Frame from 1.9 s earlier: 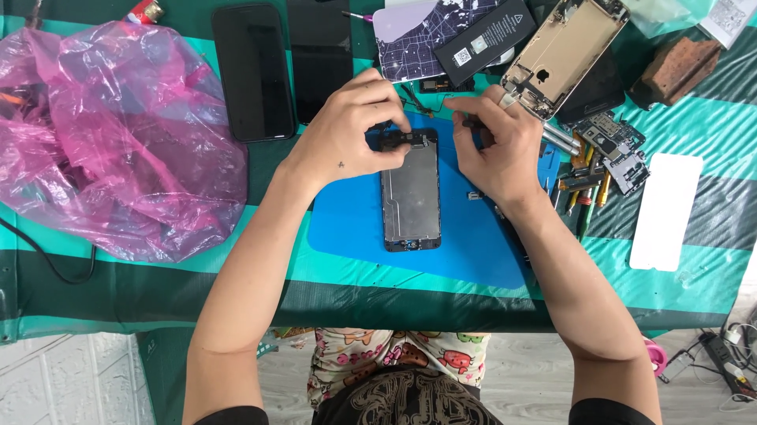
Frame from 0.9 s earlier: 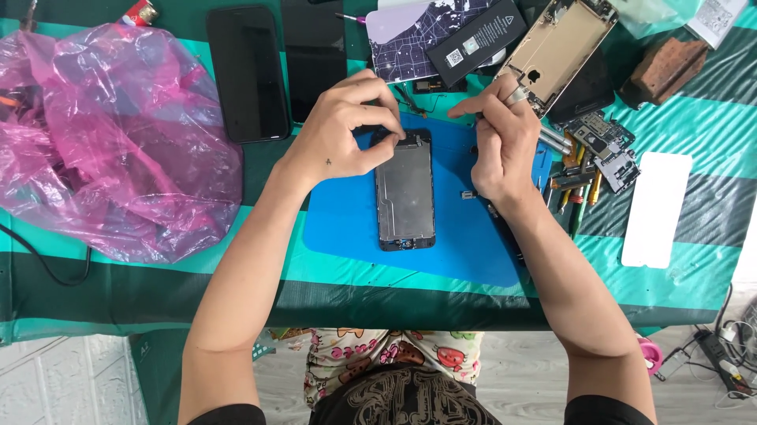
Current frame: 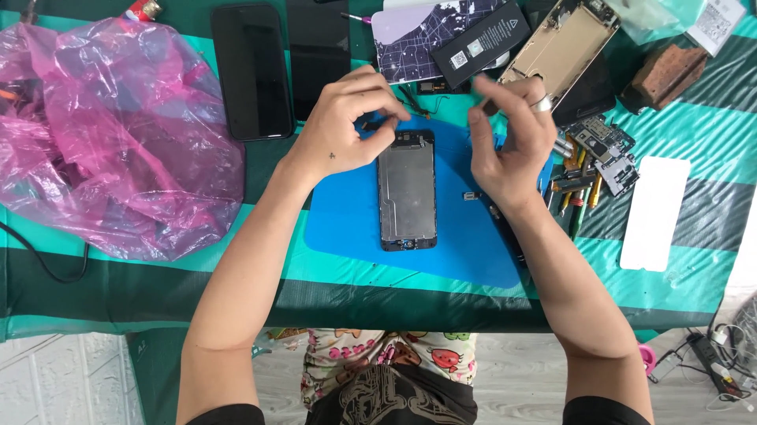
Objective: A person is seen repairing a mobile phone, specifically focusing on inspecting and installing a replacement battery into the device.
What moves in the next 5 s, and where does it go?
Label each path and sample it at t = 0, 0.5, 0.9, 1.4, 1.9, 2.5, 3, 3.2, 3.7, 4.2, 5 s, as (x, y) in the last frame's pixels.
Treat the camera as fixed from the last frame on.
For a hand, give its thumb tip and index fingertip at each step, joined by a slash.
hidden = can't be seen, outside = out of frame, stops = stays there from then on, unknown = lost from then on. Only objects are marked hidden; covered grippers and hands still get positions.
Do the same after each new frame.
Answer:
small black flex cable: (374, 123) (391, 108) (392, 110) (380, 126) (381, 117) (382, 100) (401, 125) (394, 134) (391, 140) (387, 141) (385, 144)
left hand: (399, 115)/(406, 119) (371, 84)/(381, 92) (380, 101)/(386, 105) (398, 123)/(386, 114) (395, 119)/(387, 118) (393, 99)/(391, 101) (414, 129)/(406, 124) (409, 134)/(405, 133) (405, 140)/(405, 141) (407, 141)/(404, 143) (399, 141)/(414, 122)
right hand: (477, 104)/(478, 84) (466, 101)/(459, 101) (465, 102)/(456, 103) (464, 101)/(458, 102) (467, 101)/(456, 103) (462, 107)/(454, 107) (443, 121)/(439, 120) (429, 134)/(426, 129) (423, 140)/(418, 135) stops

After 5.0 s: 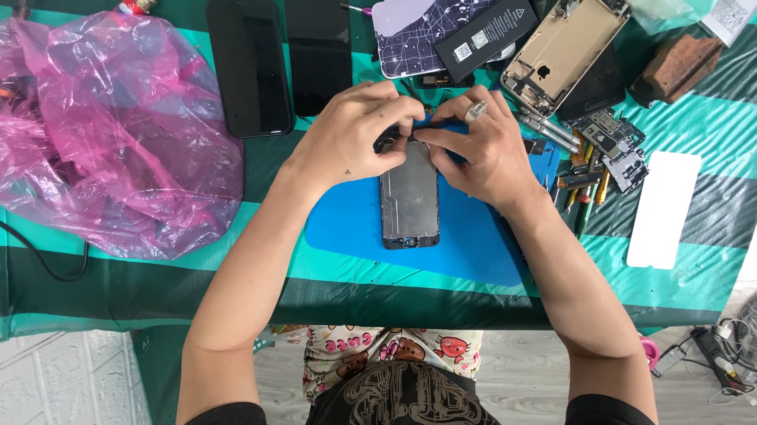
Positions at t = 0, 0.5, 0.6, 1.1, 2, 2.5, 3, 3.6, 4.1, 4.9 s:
small black flex cable: (387, 139) (387, 141) (387, 140) (387, 139) (389, 136) (391, 135) (397, 116) (387, 92) (383, 91) (376, 90)
left hand: (402, 137)/(416, 117) (401, 134)/(421, 118) (402, 135)/(422, 117) (399, 135)/(427, 120) (398, 138)/(429, 113) (401, 140)/(429, 101) (405, 114)/(417, 83) (387, 83)/(388, 59) (385, 83)/(388, 62) (395, 79)/(393, 80)
right hand: (427, 139)/(416, 132) (425, 137)/(417, 134) (423, 136)/(420, 134) (439, 128)/(428, 131) (429, 135)/(422, 137) (429, 135)/(422, 139) (437, 127)/(428, 123) (420, 139)/(410, 128) (423, 135)/(419, 129) (425, 132)/(420, 120)

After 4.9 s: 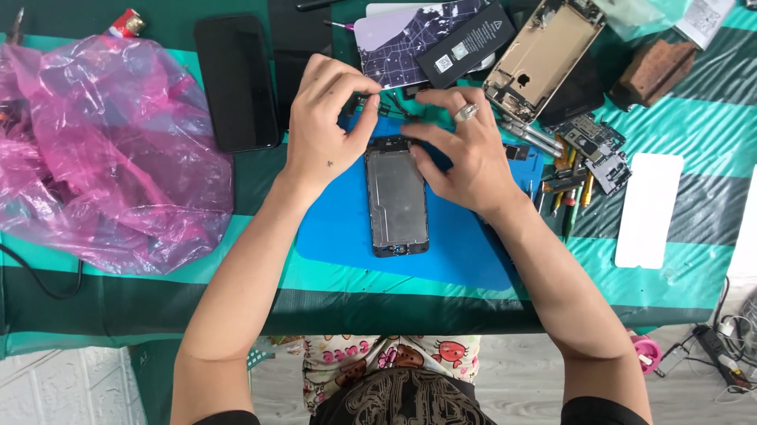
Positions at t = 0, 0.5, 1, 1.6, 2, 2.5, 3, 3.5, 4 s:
phone screen assembly with metal backplate: (396, 196) (396, 196) (396, 196) (397, 198) (394, 198) (401, 193) (543, 90) (530, 72) (531, 68)
small black flex cable: (360, 103) hidden hidden (376, 104) stops
left hand: (378, 92)/(376, 93) (388, 106)/(375, 111) (380, 95)/(375, 108) (364, 83)/(354, 103) (357, 80)/(350, 102) (352, 76)/(351, 101) (356, 77)/(352, 101) (364, 80)/(360, 101) (369, 85)/(362, 103)
right hand: (410, 142)/(405, 131) (406, 147)/(403, 138) (409, 151)/(402, 143) (405, 264)/(371, 157) (400, 277)/(353, 177) (406, 262)/(386, 138) (569, 151)/(581, 4) (476, 104)/(547, 29) (479, 101)/(557, 12)

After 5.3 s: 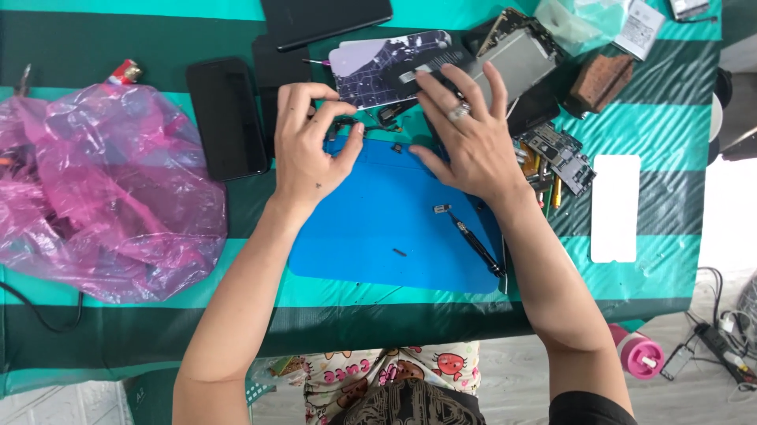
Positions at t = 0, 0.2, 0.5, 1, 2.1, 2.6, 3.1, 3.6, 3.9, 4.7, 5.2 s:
black phone battery: (435, 68) (434, 65) (431, 110) (417, 123) (421, 142) (396, 132) (386, 130) (364, 147) (363, 149) (365, 149) (359, 144)
left hand: (360, 118)/(351, 115) (357, 116)/(352, 114) (401, 159)/(396, 127) (401, 162)/(405, 148) (395, 163)/(405, 155) (359, 164)/(388, 156) (373, 146)/(310, 104) (392, 154)/(389, 145) (389, 151)/(392, 142) stops
right hand: (405, 144)/(418, 91) (435, 132)/(444, 87) (443, 125)/(457, 86) (440, 123)/(445, 108) (454, 120)/(457, 98) (432, 150)/(452, 104) (422, 152)/(443, 114) (407, 150)/(416, 135) (407, 145)/(410, 149) (412, 150)/(419, 157) (413, 148)/(418, 145)

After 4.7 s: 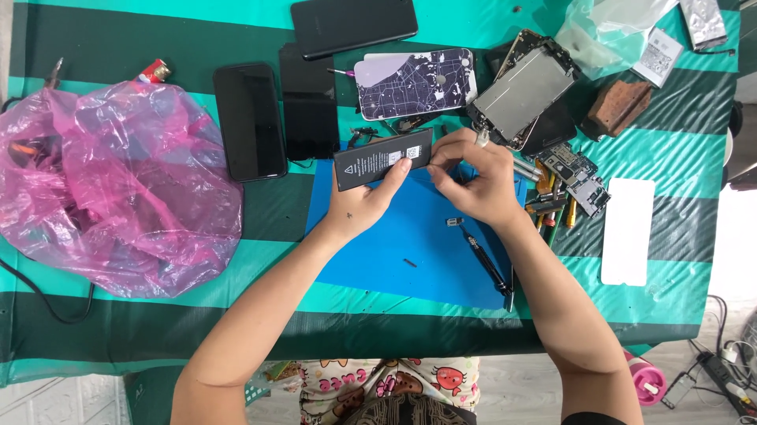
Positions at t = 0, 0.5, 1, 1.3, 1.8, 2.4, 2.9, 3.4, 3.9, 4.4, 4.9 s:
right hand: (429, 162)/(435, 169) (430, 161)/(436, 158) (431, 155)/(433, 165) (431, 160)/(435, 162) (437, 157)/(437, 161) (431, 157)/(430, 155) (429, 158)/(434, 164) (436, 159)/(439, 165) (430, 158)/(431, 151) (436, 155)/(440, 164) (426, 158)/(430, 149)

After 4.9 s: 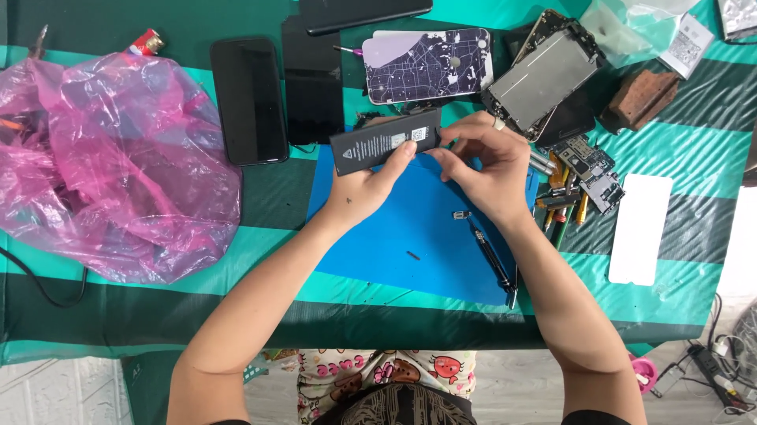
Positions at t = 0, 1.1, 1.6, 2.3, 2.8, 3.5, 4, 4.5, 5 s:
black phone battery: (386, 141) (397, 147) (404, 160) (392, 148) (421, 183) (401, 162) (382, 145) (389, 143) (390, 145)
left hand: (411, 144)/(417, 135) (417, 159)/(425, 148) (424, 157)/(429, 138) (420, 147)/(429, 135) (427, 170)/(446, 151) (426, 163)/(435, 151) (412, 144)/(416, 131) (414, 153)/(418, 151) (409, 155)/(414, 163)
right hand: (436, 147)/(441, 138) (451, 149)/(453, 153) (439, 138)/(443, 137) (451, 135)/(452, 135) (450, 140)/(452, 146) (452, 145)/(452, 152) (433, 145)/(437, 143) (440, 159)/(441, 167) (437, 169)/(434, 180)

